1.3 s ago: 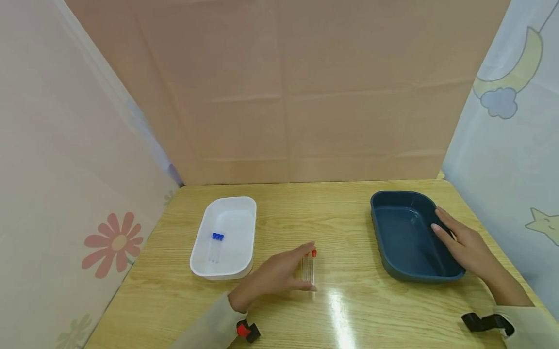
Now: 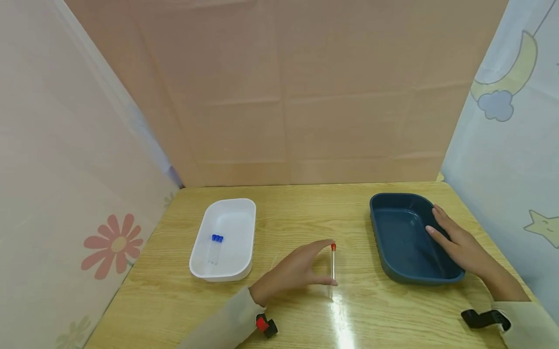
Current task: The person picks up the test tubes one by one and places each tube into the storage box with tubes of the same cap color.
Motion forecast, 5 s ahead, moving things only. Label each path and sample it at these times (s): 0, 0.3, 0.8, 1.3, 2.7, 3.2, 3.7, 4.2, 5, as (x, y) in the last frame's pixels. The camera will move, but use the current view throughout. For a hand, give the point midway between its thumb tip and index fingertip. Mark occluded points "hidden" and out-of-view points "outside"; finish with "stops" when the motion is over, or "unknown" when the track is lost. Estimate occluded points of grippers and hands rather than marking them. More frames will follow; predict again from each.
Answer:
clear test tube with red cap: (334, 263) (340, 259) (354, 251) (369, 245) (410, 238) (421, 243) (424, 246) stops
left hand: (341, 265) (349, 261) (362, 252) (377, 247) (422, 240) (433, 249) stops

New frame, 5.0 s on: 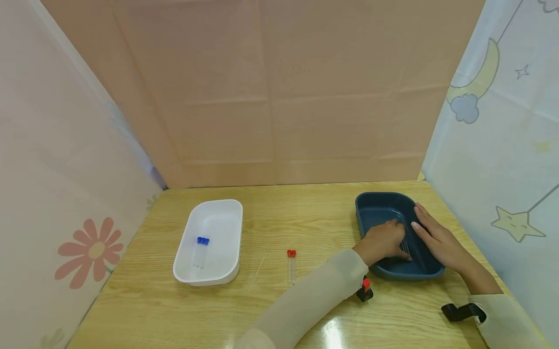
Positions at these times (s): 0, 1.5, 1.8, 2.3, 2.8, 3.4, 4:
left hand: (416, 247) (409, 232) (401, 232) (386, 232) (366, 234) (344, 238) (325, 247)

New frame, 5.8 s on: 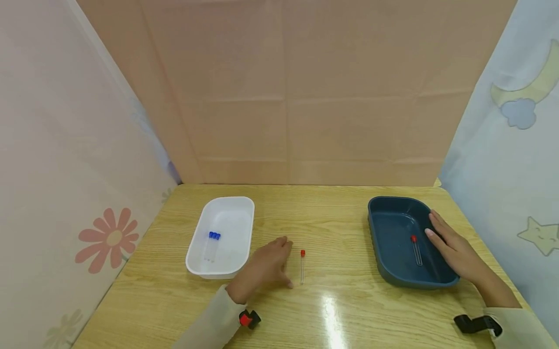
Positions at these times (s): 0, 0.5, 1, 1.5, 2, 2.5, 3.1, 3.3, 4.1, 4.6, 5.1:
clear test tube with red cap: (298, 265) (298, 265) (292, 266) (292, 265) (293, 265) (295, 260) (303, 253) (308, 251) (334, 249) (348, 248) (364, 244)
left hand: (297, 268) (296, 268) (296, 269) (298, 267) (299, 268) (300, 261) (309, 256) (314, 254) (340, 252) (355, 251) (371, 247)

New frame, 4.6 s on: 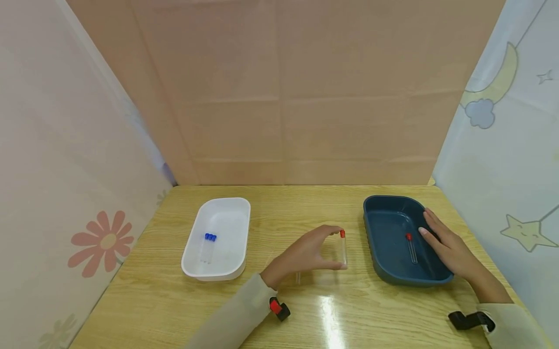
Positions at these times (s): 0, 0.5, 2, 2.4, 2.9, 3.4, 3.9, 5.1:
clear test tube with red cap: (344, 247) (360, 243) (401, 241) (404, 241) (405, 244) (406, 247) stops
left hand: (351, 250) (367, 246) (410, 244) (414, 244) (414, 247) (416, 250) stops

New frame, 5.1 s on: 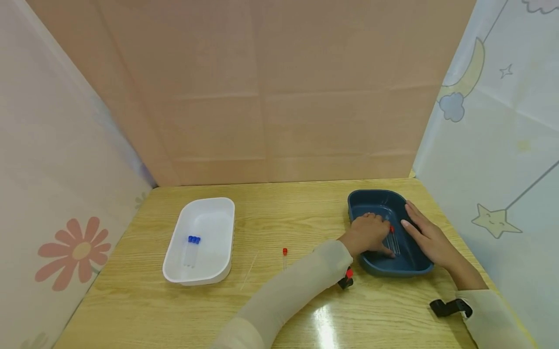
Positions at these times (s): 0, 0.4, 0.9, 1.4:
left hand: (400, 245) (402, 241) (405, 236) (400, 233)

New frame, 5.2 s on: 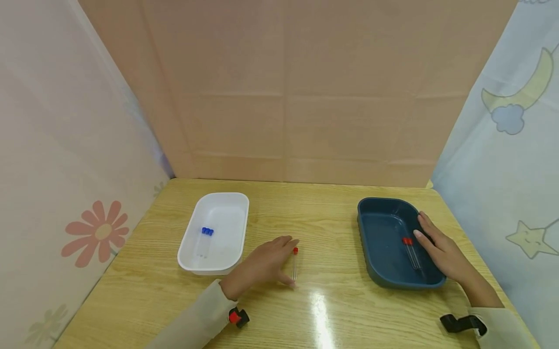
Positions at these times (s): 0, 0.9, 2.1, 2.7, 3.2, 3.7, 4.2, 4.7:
clear test tube with red cap: (295, 266) (295, 265) (306, 255) (325, 253) (342, 251) (357, 251) (372, 247) (383, 245)
left hand: (301, 266) (301, 267) (313, 257) (332, 255) (350, 254) (365, 254) (382, 250) (393, 248)

